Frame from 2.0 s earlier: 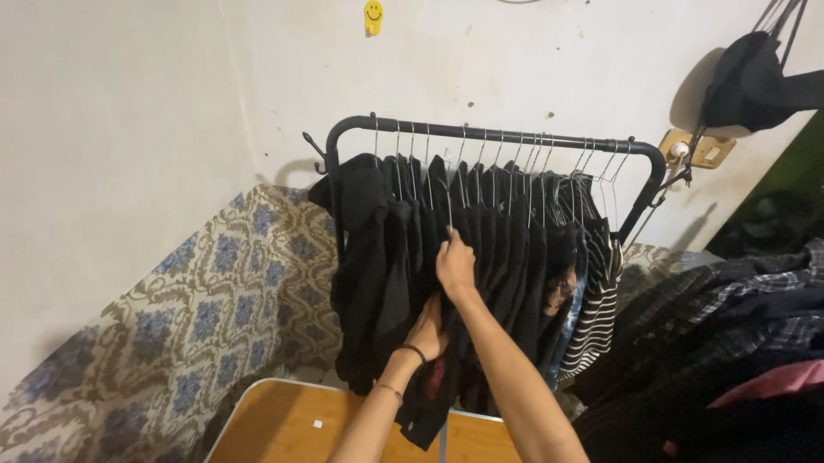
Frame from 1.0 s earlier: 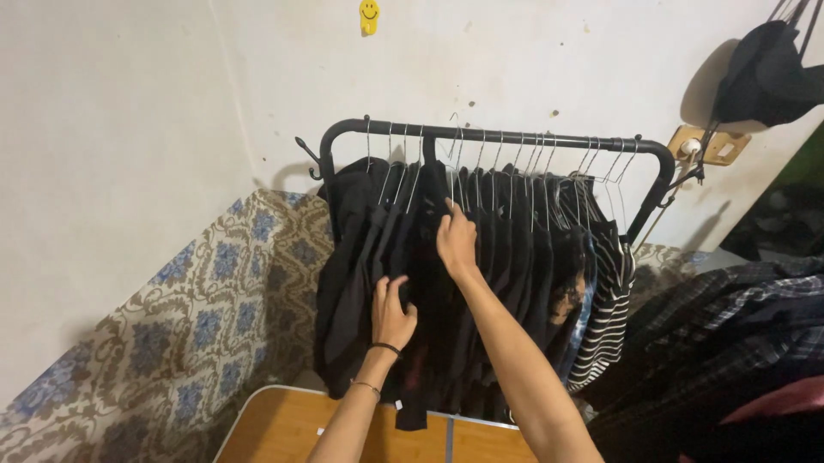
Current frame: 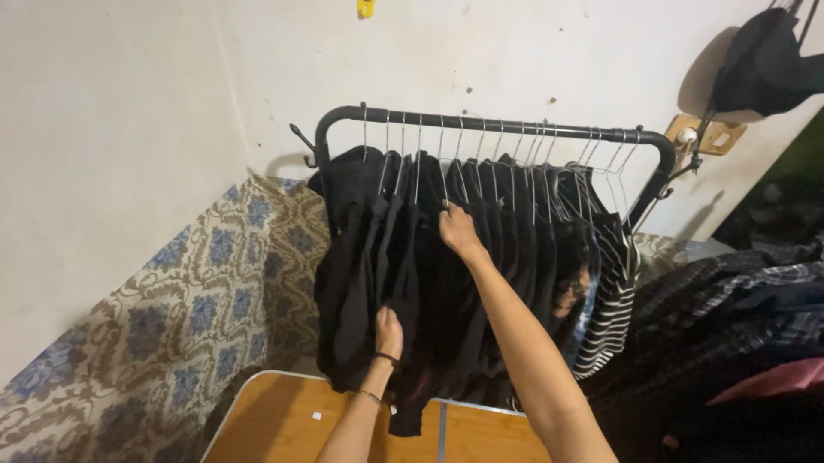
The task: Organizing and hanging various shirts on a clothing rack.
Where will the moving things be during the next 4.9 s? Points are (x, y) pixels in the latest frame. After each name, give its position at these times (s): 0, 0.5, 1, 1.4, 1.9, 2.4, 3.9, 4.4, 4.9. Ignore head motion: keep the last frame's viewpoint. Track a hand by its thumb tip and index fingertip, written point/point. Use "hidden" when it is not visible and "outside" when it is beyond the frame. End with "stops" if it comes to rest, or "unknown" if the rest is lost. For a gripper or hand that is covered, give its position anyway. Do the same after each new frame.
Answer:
black long-sleeve shirt with red sleeve print: (431, 283) (424, 276) (421, 274) (417, 283) (410, 287) (404, 282) (419, 273) stops
blue tie-dye shirt: (587, 296) (587, 296) (587, 296) (587, 296) (587, 296) (587, 296) (631, 296) (609, 269) (658, 298)
black shirt with tan bleach patches: (570, 289) (570, 289) (570, 289) (570, 289) (570, 289) (570, 289) (570, 289) (551, 253) (545, 272)
left hand: (391, 306)/(395, 301) (404, 330)/(391, 317) (385, 337)/(370, 317) (380, 358)/(363, 350) (369, 382)/(347, 351) (365, 444)/(341, 418) (484, 297)/(489, 263) (518, 289)/(523, 257) (502, 292)/(494, 268)
right hand: (445, 211)/(446, 200) (406, 289)/(414, 270) (414, 331)/(424, 336) (398, 373)/(405, 354) (398, 354)/(403, 358) (388, 423)/(395, 412) (570, 288)/(578, 270) (517, 290)/(520, 271) (589, 300)/(607, 298)

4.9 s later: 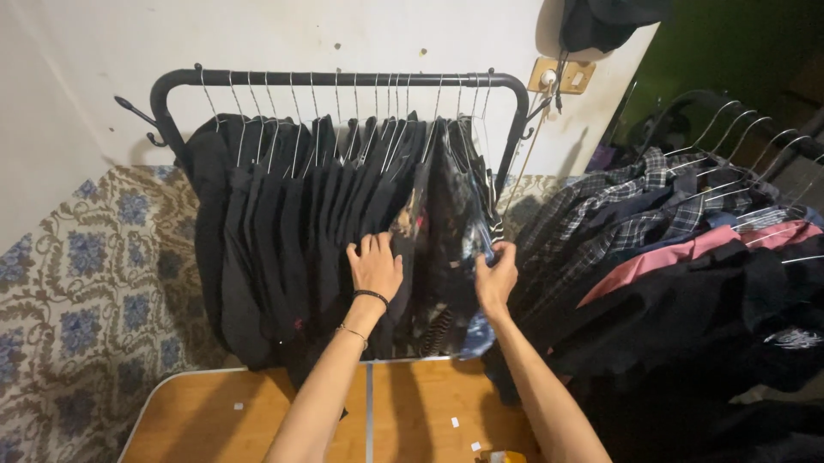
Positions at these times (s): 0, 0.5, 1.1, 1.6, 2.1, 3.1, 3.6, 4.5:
blue tie-dye shirt: (463, 238) (471, 240) (471, 241) (477, 239) (484, 240) (498, 233) (490, 237) (451, 239)
black shirt with tan bleach patches: (409, 231) (413, 243) (398, 245) (402, 240) (403, 241) (458, 246) (455, 247) (442, 247)
left hand: (400, 258)/(389, 236) (390, 260)/(387, 261) (385, 283)/(354, 265) (378, 289)/(364, 268) (376, 288)/(368, 267) (381, 275)/(371, 234) (395, 274)/(392, 249) (337, 276)/(337, 240)
right hand: (482, 252)/(496, 248) (497, 256)/(500, 266) (513, 261)/(516, 274) (536, 263)/(534, 283) (552, 257)/(546, 272) (495, 243)/(503, 238) (482, 251)/(502, 238) (388, 248)/(393, 205)

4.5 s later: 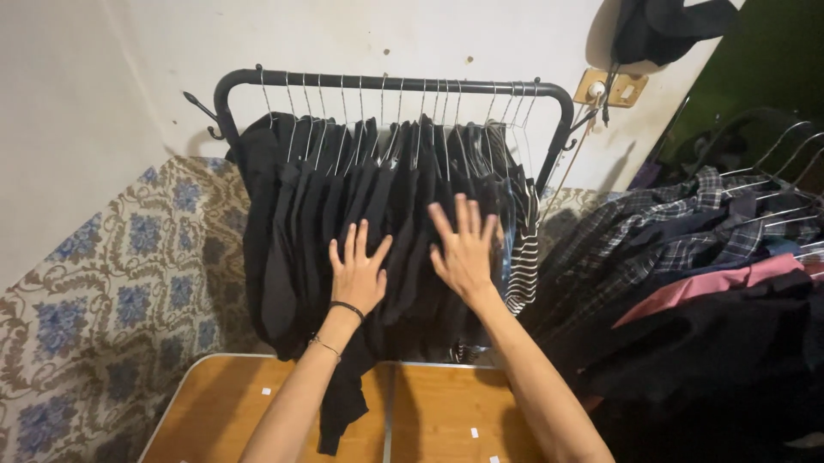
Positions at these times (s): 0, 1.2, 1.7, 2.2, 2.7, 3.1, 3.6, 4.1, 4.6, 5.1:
black long-sleeve shirt with red sleeve print: (335, 238) (335, 238) (333, 252) (339, 248) (341, 247) (342, 249) (338, 251) stops
left hand: (382, 269)/(385, 234) (375, 252)/(376, 217) (353, 249)/(338, 208) (370, 271)/(364, 230) (360, 266)/(353, 225) (347, 254)/(342, 220) (334, 244)/(324, 236) (362, 253)/(360, 220) (361, 266)/(368, 245) (336, 262)/(342, 248)
right hand: (434, 245)/(444, 203) (425, 248)/(401, 210) (445, 236)/(444, 208) (429, 232)/(420, 202) (438, 231)/(433, 201) (433, 229)/(435, 206) (442, 230)/(436, 208) (427, 227)/(433, 192) (403, 244)/(375, 205) (422, 233)/(417, 206)

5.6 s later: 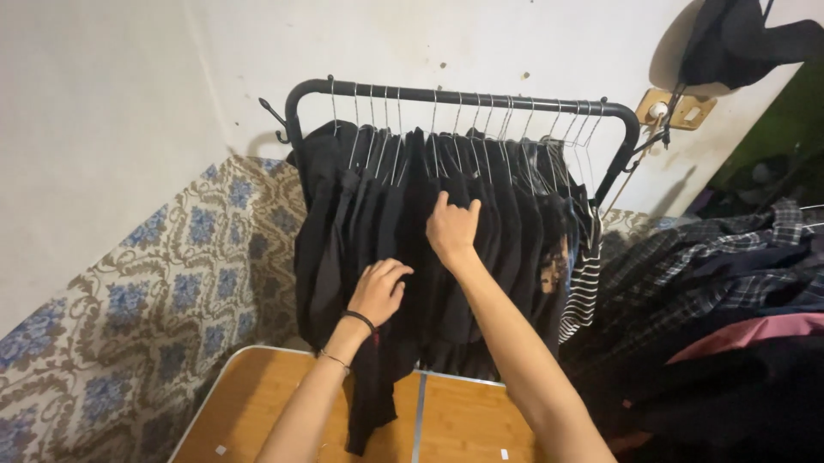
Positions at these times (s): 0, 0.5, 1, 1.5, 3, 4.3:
black shirt with tan bleach patches: (554, 268) (554, 268) (554, 268) (554, 268) (547, 252) hidden
black shirt with dark red graphic: (418, 251) (422, 264) (488, 362) (569, 437) (616, 424) (571, 346)
left hand: (400, 282)/(407, 272) (399, 280)/(403, 270) (397, 246)/(402, 240) (522, 256)/(534, 224) (530, 256)/(536, 233) (469, 223)/(471, 198)
right hand: (435, 211)/(445, 193) (439, 206)/(447, 196) (550, 404)/(551, 379) outside outside/(737, 461) (604, 279)/(613, 273)

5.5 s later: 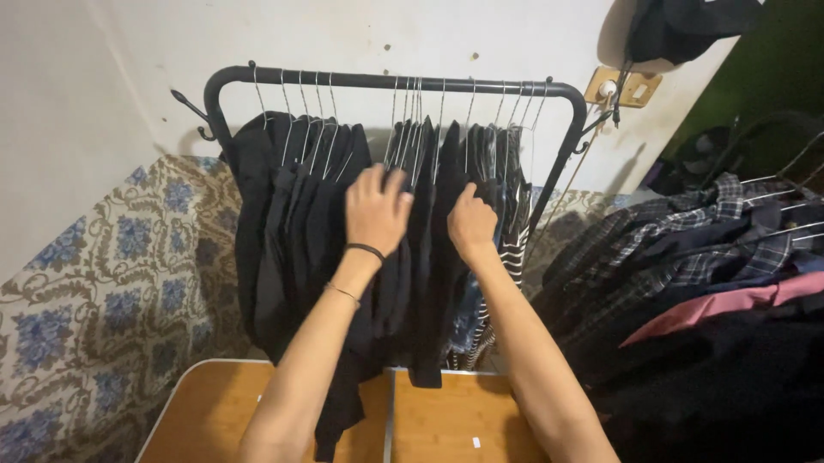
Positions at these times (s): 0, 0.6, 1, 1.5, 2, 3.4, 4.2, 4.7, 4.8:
left hand: (417, 203)/(409, 182) (359, 191)/(352, 180) (412, 199)/(400, 182) (399, 202)/(397, 205) (361, 195)/(350, 192) (386, 206)/(377, 208) (328, 246)/(312, 210) (314, 306)/(298, 279) (312, 326)/(298, 297)
right hand: (464, 203)/(475, 186) (438, 206)/(442, 181) (430, 200)/(437, 190) (427, 200)/(434, 202) (441, 203)/(446, 213) (395, 208)/(403, 207) (387, 220)/(404, 183) (400, 318)/(411, 277) (403, 348)/(413, 308)

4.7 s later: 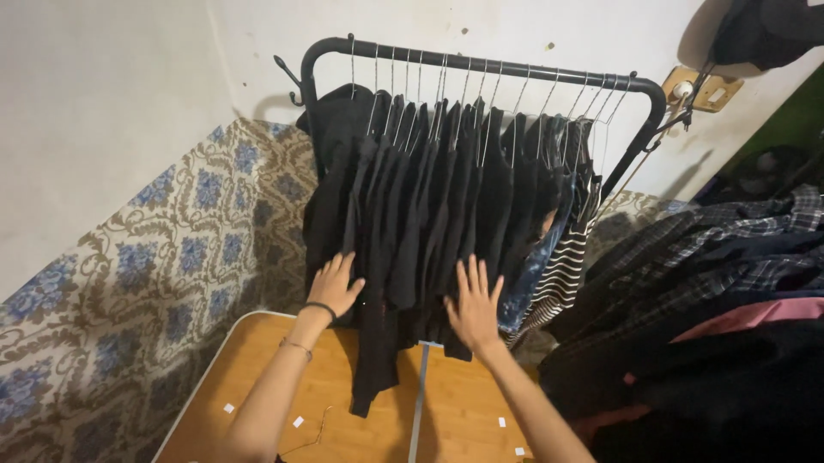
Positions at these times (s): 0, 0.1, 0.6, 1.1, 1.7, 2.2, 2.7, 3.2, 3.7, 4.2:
black shirt with white gothic print: hidden hidden outside outside outside outside outside outside (465, 450) (504, 375)
left hand: (363, 278)/(351, 251) (358, 297)/(347, 269) (339, 319)/(329, 304) (355, 331)/(332, 311) outside outside outside/(295, 456) (326, 400)/(314, 383) (357, 343)/(353, 329) (413, 303)/(406, 292)
right hand: (446, 299)/(462, 261) (445, 329)/(459, 292) (451, 394)/(465, 356) (441, 462)/(452, 426) outside outside outside (451, 397)/(456, 389) (553, 332)/(560, 328) (614, 291)/(619, 275)

